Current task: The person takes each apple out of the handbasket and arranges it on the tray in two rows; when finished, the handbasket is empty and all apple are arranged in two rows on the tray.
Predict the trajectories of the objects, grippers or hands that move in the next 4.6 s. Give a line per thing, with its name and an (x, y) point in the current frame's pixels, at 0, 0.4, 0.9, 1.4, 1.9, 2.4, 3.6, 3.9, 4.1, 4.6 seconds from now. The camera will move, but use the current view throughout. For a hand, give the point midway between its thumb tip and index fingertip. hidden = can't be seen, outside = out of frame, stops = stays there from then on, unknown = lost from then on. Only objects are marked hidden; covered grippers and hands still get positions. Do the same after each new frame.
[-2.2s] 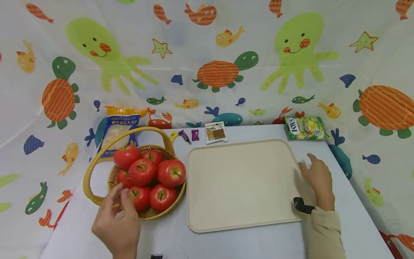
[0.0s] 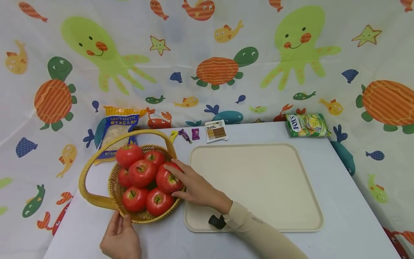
red apple: (169, 178) (186, 167) (206, 151) (198, 151) stops
red apple: (142, 173) (142, 173) (142, 173) (142, 173) (142, 173) (142, 173) (142, 168) (146, 167) (152, 169) (201, 162)
right hand: (163, 182) (178, 167) (199, 149) (192, 149) (191, 148) (156, 164) (133, 167) (136, 166) (140, 168) (192, 160)

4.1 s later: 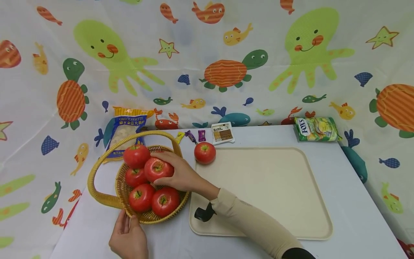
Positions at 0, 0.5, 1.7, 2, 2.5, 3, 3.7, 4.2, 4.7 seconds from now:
red apple: (158, 170) (207, 164) (233, 151) stops
red apple: (136, 156) (136, 156) (136, 156) (136, 156) (136, 156) (137, 155) (133, 155) (137, 154) (166, 173)
right hand: (147, 169) (198, 162) (227, 147) (228, 147) (188, 165) (135, 148) (128, 153) (129, 153) (155, 171)

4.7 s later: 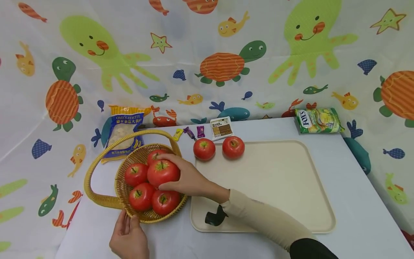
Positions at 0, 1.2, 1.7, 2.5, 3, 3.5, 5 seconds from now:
red apple: (163, 173) (265, 145) stops
red apple: (171, 176) (171, 176) (171, 176) (171, 176) (170, 175) (168, 176) (231, 154)
right hand: (152, 172) (261, 142) (260, 143) (202, 162) (167, 179) (163, 178) (225, 151)

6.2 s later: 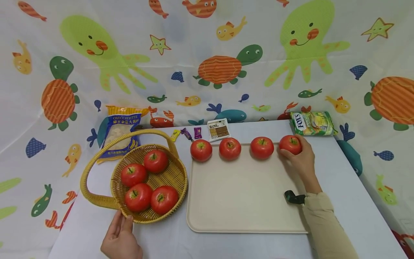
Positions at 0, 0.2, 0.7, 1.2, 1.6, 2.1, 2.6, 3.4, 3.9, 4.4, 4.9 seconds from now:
red apple: (155, 161) (155, 161) (155, 161) (155, 161) (150, 163) (153, 171) (155, 173) (169, 168) (209, 167) (200, 179) (196, 180)
right hand: (287, 142) (286, 142) (263, 128) (152, 160) (143, 163) (147, 170) (148, 173) (158, 167) (199, 166) (192, 178) (189, 178)

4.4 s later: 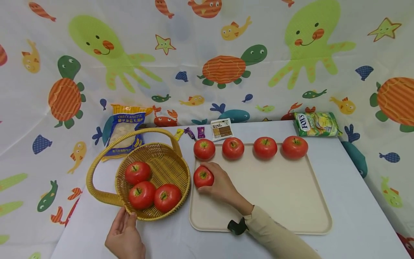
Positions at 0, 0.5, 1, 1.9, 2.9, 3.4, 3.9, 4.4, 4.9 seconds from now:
red apple: (138, 173) (138, 173) (138, 173) (138, 173) (138, 172) (145, 167) (145, 156) (167, 161) (228, 164)
right hand: (195, 177) (192, 176) (191, 167) (132, 167) (131, 172) (139, 169) (136, 158) (156, 161) (219, 163)

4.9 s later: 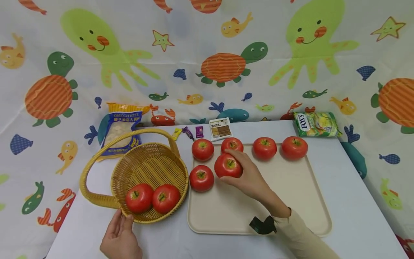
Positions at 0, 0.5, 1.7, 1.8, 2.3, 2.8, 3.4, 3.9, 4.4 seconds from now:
red apple: (228, 166) (233, 175) (237, 172) stops
red apple: (139, 198) (139, 198) (139, 198) (139, 198) (139, 198) (136, 199) (134, 184) (164, 175) (248, 160)
right hand: (218, 164) (225, 173) (190, 165) (170, 169) (124, 188) (130, 202) (127, 188) (154, 176) (239, 158)

